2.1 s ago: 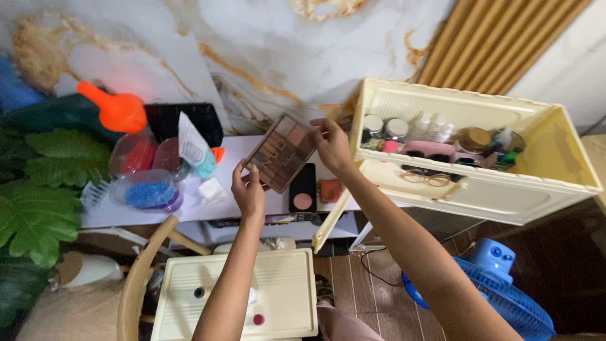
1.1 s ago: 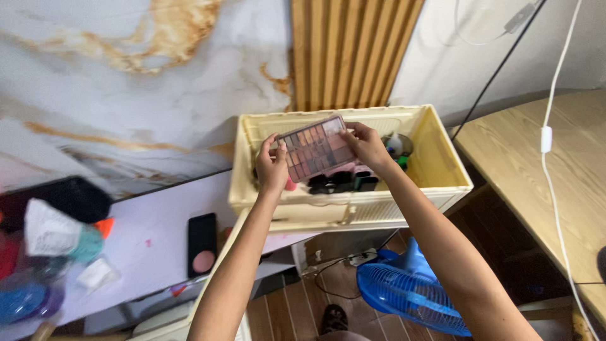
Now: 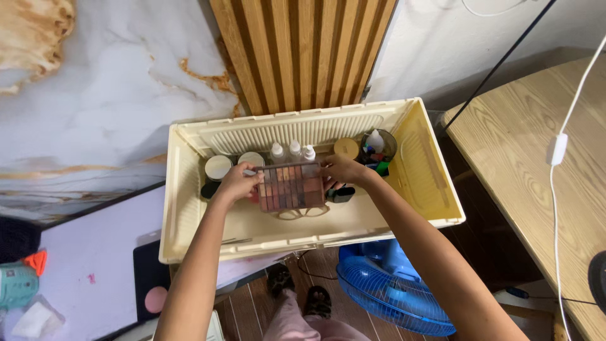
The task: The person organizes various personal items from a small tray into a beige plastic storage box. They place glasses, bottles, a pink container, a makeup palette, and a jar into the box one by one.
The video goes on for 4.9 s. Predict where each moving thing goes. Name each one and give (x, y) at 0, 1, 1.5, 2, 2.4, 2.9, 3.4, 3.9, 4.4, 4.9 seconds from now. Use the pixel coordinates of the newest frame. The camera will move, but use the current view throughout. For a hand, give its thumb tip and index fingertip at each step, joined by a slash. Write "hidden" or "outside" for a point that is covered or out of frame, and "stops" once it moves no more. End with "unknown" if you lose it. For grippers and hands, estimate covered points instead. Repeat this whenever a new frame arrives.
brown eyeshadow palette: (291, 187) (252, 225) (248, 234) (248, 236) (248, 236) (245, 234) (232, 229) stops
black makeup palette with pink circle: (151, 281) (151, 281) (151, 281) (151, 281) (151, 281) (151, 281) (151, 281) (151, 281) (151, 281) (163, 279)
left hand: (261, 174)/(256, 171) (224, 217)/(225, 215) (231, 224)/(233, 219) (230, 232)/(231, 231) (232, 232)/(233, 227) (238, 223)/(239, 220) (214, 187)/(217, 186) (107, 196)/(108, 198) (153, 257)/(151, 257) (161, 268)/(157, 275)
right hand: (319, 170)/(321, 174) (276, 204)/(274, 204) (274, 217)/(270, 216) (268, 231)/(275, 229) (264, 231)/(274, 230) (267, 228)/(274, 223) (262, 202)/(258, 189) (147, 208)/(144, 200) (140, 255)/(141, 251) (160, 255)/(166, 246)

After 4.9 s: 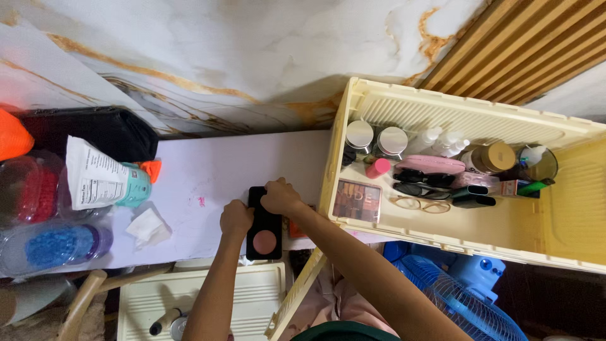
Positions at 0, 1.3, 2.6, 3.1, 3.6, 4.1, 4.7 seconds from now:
black makeup palette with pink circle: (264, 224) (391, 145) (360, 201) (347, 203) (344, 207) (347, 205) (351, 210)
left hand: (253, 210)/(245, 214) (373, 111)/(374, 107) (363, 183)/(365, 181) (359, 188)/(358, 191) (364, 196)/(350, 195) (347, 194)/(356, 191) (383, 196)/(379, 182)
right hand: (267, 199)/(268, 191) (416, 97)/(404, 97) (392, 190)/(386, 190) (387, 196)/(381, 200) (385, 207)/(372, 198) (392, 206)/(378, 192) (400, 197)/(390, 187)

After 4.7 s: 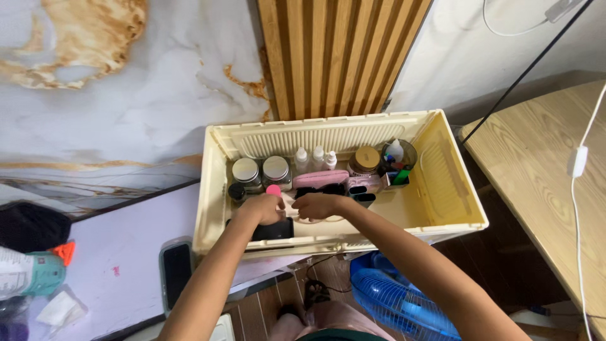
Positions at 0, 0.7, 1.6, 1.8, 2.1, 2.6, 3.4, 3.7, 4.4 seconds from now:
left hand: (284, 220)/(282, 207) (253, 189)/(268, 176) (236, 200)/(280, 178) (239, 200)/(282, 178) (242, 199)/(285, 178) (247, 197)/(289, 175) (250, 197)/(291, 176) stops
right hand: (300, 215)/(295, 209) (313, 182)/(300, 173) (374, 183)/(342, 170) (377, 184)/(345, 170) (380, 184)/(347, 171) (375, 183)/(342, 169) (374, 182)/(341, 169) unknown

